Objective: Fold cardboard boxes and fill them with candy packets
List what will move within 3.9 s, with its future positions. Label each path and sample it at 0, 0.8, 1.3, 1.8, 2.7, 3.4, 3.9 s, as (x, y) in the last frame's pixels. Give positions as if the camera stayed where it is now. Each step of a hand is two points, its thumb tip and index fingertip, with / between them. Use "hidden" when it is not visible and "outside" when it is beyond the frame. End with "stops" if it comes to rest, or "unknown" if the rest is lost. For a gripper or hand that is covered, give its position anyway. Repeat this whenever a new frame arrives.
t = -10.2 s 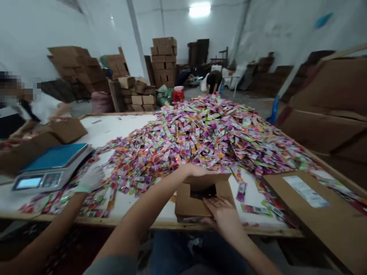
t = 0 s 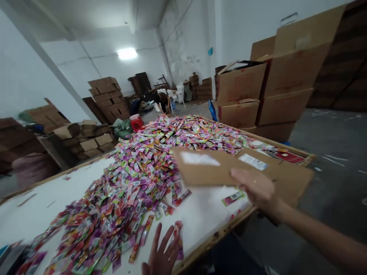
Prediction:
small cardboard box with white label: (221, 170) (184, 212) (195, 200) (200, 201) (201, 204) (199, 204) (200, 208)
right hand: (243, 187)/(232, 177) (201, 187)/(205, 174) (218, 185)/(206, 170) (215, 183)/(200, 176) (205, 184)/(204, 177) (195, 227)/(192, 210) (192, 233)/(193, 219)

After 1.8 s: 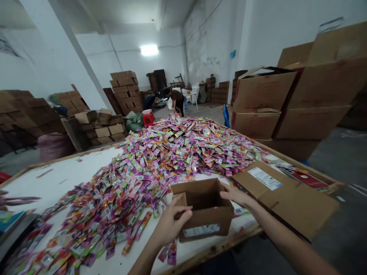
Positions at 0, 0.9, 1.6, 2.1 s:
left hand: (191, 212)/(193, 209) (186, 209)/(183, 203) (194, 174)/(192, 168) (214, 192)/(203, 195)
right hand: (221, 194)/(205, 182) (209, 193)/(208, 184) (192, 234)/(191, 215) (188, 240)/(191, 225)

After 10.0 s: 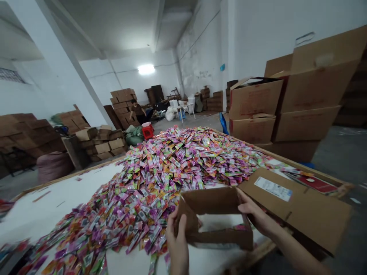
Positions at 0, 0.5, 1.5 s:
small cardboard box with white label: (213, 219) (220, 217) (224, 221)
left hand: (184, 217)/(182, 210) (207, 210)/(210, 212) unknown
right hand: (240, 204)/(225, 188) (232, 181)/(228, 182) (213, 240)/(212, 228)

